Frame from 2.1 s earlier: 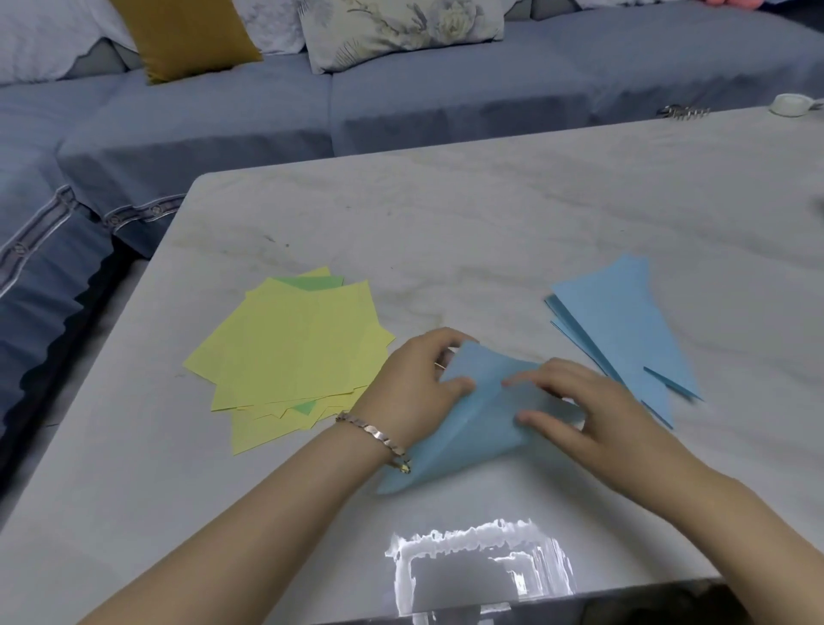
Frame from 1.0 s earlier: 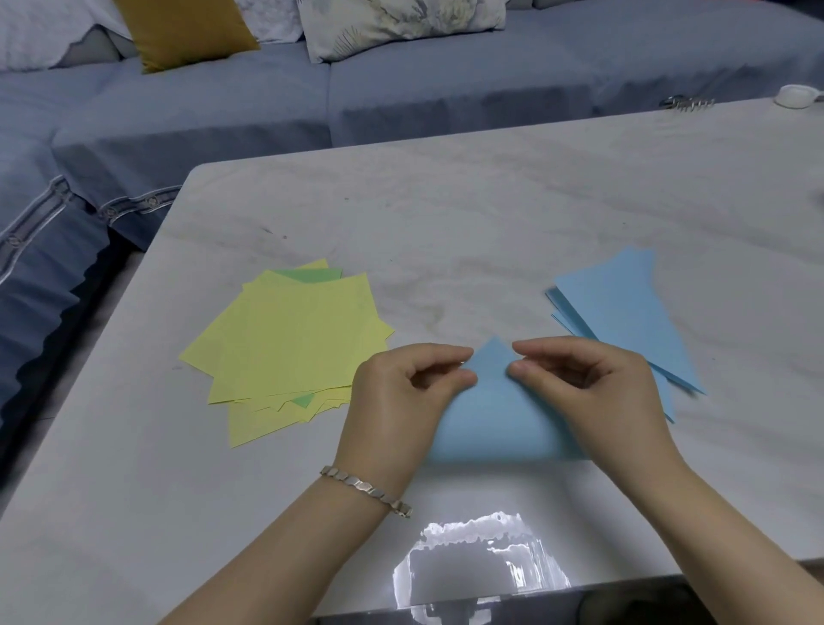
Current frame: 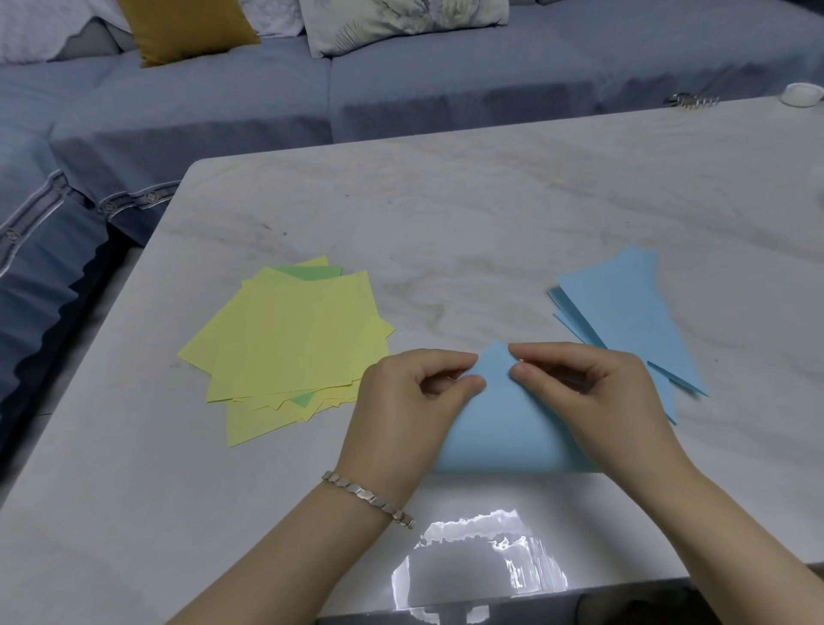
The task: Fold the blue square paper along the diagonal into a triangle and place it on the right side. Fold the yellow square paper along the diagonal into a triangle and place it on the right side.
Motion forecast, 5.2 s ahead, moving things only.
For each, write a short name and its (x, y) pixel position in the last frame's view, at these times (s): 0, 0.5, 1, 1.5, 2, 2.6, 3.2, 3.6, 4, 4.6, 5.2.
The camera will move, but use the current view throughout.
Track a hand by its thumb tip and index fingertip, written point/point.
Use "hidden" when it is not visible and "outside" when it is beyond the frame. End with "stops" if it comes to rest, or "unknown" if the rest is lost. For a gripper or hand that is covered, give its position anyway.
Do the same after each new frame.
blue square paper: (500, 423) (501, 426) (465, 390) (484, 405) (484, 403) (466, 394) (461, 400) (464, 400) (568, 306) (601, 314) (601, 314)
yellow square paper: (300, 334) (300, 334) (300, 334) (300, 334) (300, 334) (300, 334) (300, 334) (300, 334) (300, 331) (409, 358) (489, 388)
left hand: (480, 373)/(482, 355) (484, 372)/(487, 353) (458, 351)/(456, 340) (452, 357)/(455, 348) (449, 355)/(452, 346) (475, 465)/(469, 443) (376, 471)/(378, 455) (349, 377)/(330, 337) (366, 358)/(353, 335) (403, 387)/(395, 392) (367, 360)/(342, 352)
right hand: (504, 367)/(506, 356) (505, 368)/(502, 357) (464, 408)/(468, 416) (506, 453)/(502, 443) (612, 410)/(605, 417) (496, 439)/(489, 424) (496, 442)/(493, 439) (480, 414)/(511, 359) (580, 318)/(593, 312) (435, 386)/(431, 368) (534, 411)/(520, 407)

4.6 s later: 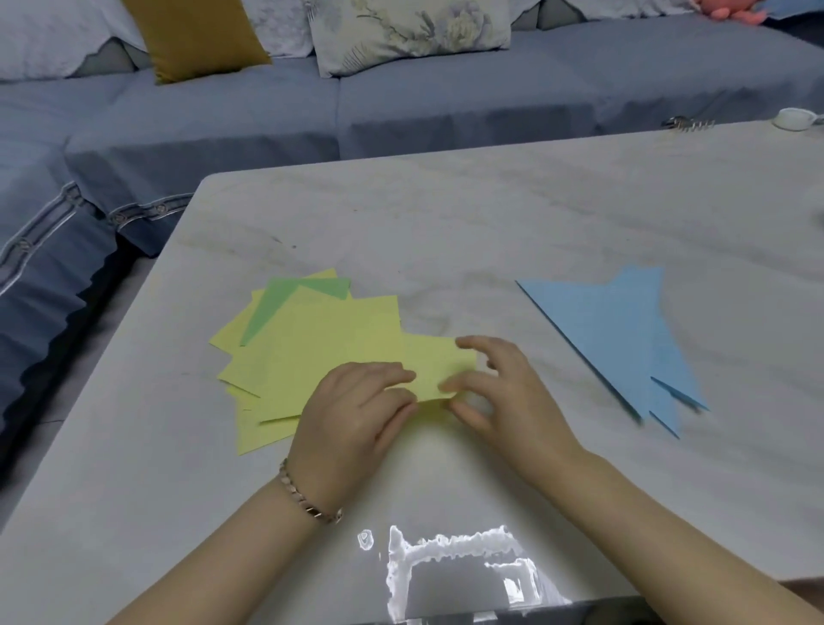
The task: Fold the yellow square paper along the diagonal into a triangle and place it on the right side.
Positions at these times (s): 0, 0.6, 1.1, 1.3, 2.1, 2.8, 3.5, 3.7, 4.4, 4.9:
yellow square paper: (418, 369) (497, 398) (447, 407) (435, 415) (484, 429) (497, 446) (486, 452) (488, 450) (472, 423) (490, 414)
left hand: (412, 397)/(403, 402) (376, 370)/(351, 362) (388, 360)/(400, 332) (381, 362)/(383, 334) (477, 391)/(477, 390) (472, 400)/(483, 387) (475, 395)/(475, 376) (474, 398)/(477, 382) (463, 366)/(460, 365) (460, 365)/(463, 365)
right hand: (443, 396)/(438, 379) (540, 421)/(526, 418) (511, 449)/(497, 428) (512, 444)/(498, 448) (485, 386)/(499, 394) (503, 393)/(510, 381) (493, 401)/(494, 385) (495, 401)/(496, 385) (477, 373)/(470, 360) (501, 478)/(492, 462)

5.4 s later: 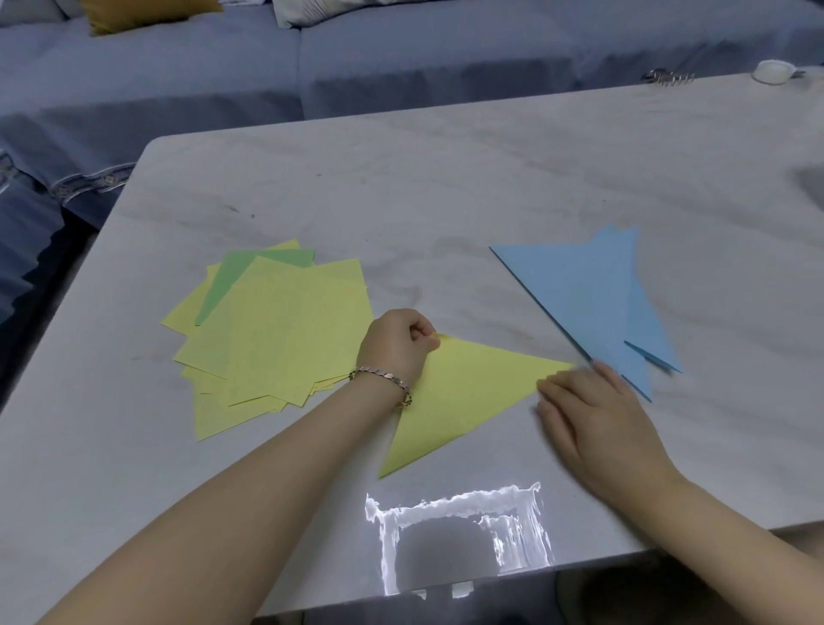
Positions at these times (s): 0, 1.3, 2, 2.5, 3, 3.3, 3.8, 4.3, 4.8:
yellow square paper: (463, 389) (460, 389) (587, 294) stops
yellow square paper: (297, 327) (297, 327) (297, 327) (289, 316) (404, 400) (400, 424) (433, 409) (435, 415) (440, 422)
left hand: (432, 338)/(435, 337) (433, 338)/(434, 337) (366, 376)/(321, 309) (301, 345)/(296, 364) (325, 376)/(321, 351) (377, 358)/(367, 354) (413, 351)/(394, 392) (426, 375)/(422, 349) (430, 375)/(428, 352)
right hand: (548, 389)/(546, 383) (393, 501)/(381, 491) (617, 300)/(618, 287) (437, 402)/(420, 399) (461, 432)/(447, 434) (456, 460)/(447, 467) (454, 369)/(462, 380) (453, 370)/(455, 343) (458, 372)/(457, 352)

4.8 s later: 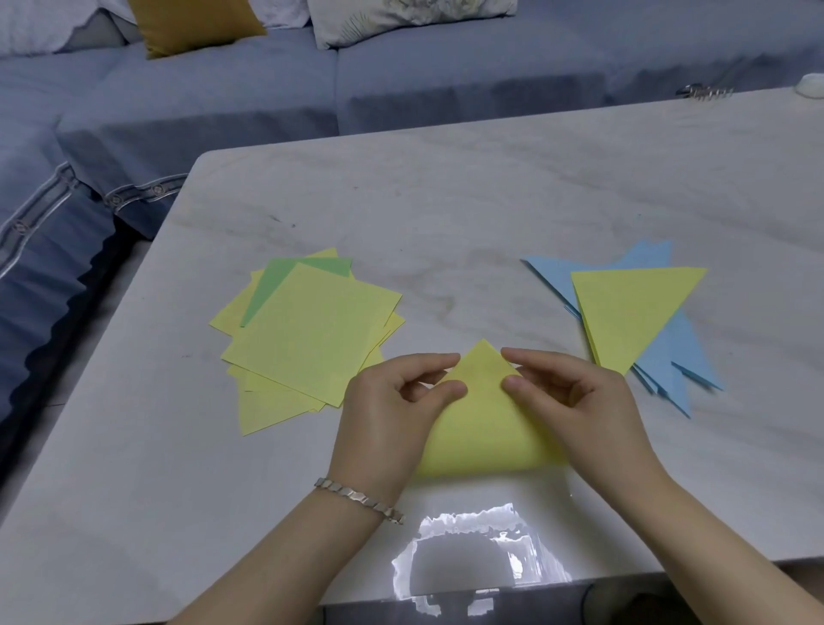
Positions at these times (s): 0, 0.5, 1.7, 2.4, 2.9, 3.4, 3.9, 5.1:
yellow square paper: (484, 424) (485, 432) (456, 391) (463, 379) (461, 380) (463, 379) (494, 355) (669, 285)
yellow square paper: (314, 332) (314, 332) (314, 332) (314, 332) (314, 332) (314, 332) (314, 332) (426, 348)
left hand: (471, 380)/(472, 357) (469, 377)/(478, 359) (454, 339)/(450, 322) (434, 342)/(433, 324) (435, 340)/(431, 323) (432, 340)/(430, 323) (438, 320)/(429, 316) (398, 382)/(404, 379)
right hand: (498, 378)/(498, 358) (501, 373)/(500, 351) (475, 346)/(465, 337) (479, 421)/(482, 414) (544, 374)/(558, 381) (390, 518)/(388, 480) (504, 377)/(515, 356) (480, 398)/(494, 326)

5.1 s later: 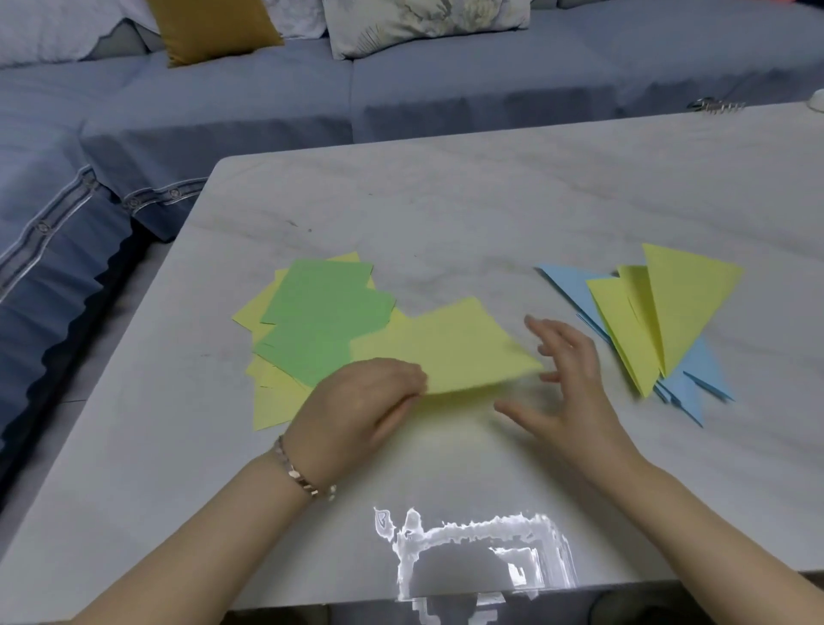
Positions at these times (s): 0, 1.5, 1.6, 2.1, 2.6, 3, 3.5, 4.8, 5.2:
yellow square paper: (444, 350) (494, 423) (496, 429) (501, 442) (506, 446) (506, 447) (507, 442) (451, 388) (471, 386)
left hand: (416, 383)/(421, 381) (480, 382)/(479, 355) (486, 388)/(488, 361) (494, 398)/(493, 368) (495, 399)/(498, 376) (486, 396)/(500, 369) (490, 399)/(508, 376) (452, 338)/(455, 338) (447, 338)/(451, 340)
right hand: (494, 402)/(511, 331) (506, 386)/(521, 376) (506, 385)/(515, 359) (505, 396)/(513, 378) (509, 397)/(512, 375) (510, 397)/(509, 378) (508, 396)/(507, 376) (466, 399)/(471, 399) (480, 451)/(478, 428)

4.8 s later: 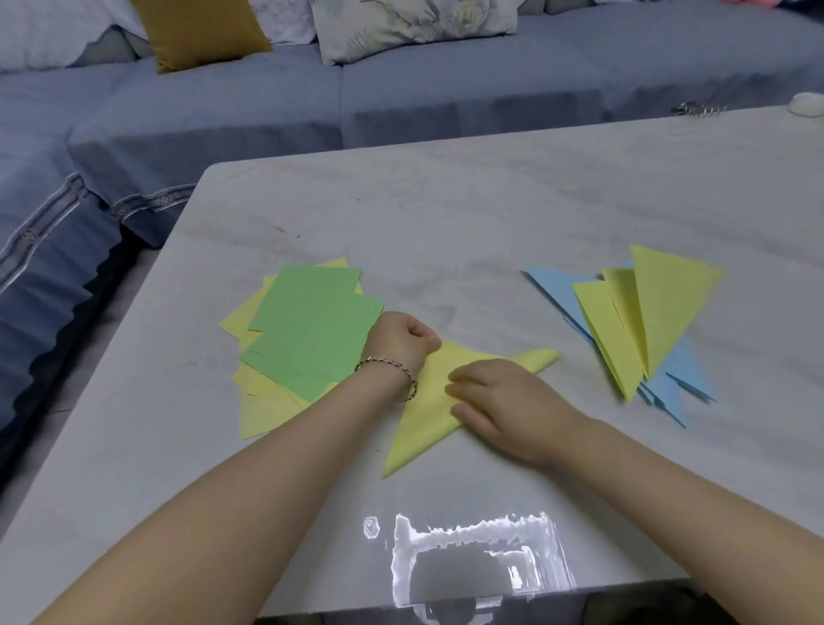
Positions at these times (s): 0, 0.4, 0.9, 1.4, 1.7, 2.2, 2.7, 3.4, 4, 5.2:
yellow square paper: (438, 393) (457, 391) (455, 390) (457, 389) (457, 387) (461, 389) (466, 364) (672, 301) stops
green square papers: (312, 327) (312, 327) (312, 327) (312, 327) (312, 327) (312, 327) (312, 327) (312, 327) (305, 312) (278, 329)
left hand: (439, 343)/(441, 344) (434, 344)/(438, 346) (433, 344)/(436, 345) (433, 343)/(436, 344) (433, 343)/(435, 343) (434, 343)/(435, 343) (410, 326)/(414, 327) (363, 367)/(326, 323) (322, 358)/(323, 357) (398, 350)/(408, 358)
right hand: (452, 404)/(458, 404) (466, 456)/(465, 433) (507, 410)/(520, 399) (527, 390)/(540, 374) (439, 457)/(435, 436) (394, 495)/(383, 491) (486, 410)/(511, 381) (546, 373)/(534, 358) (447, 424)/(433, 426) (479, 392)/(483, 346)

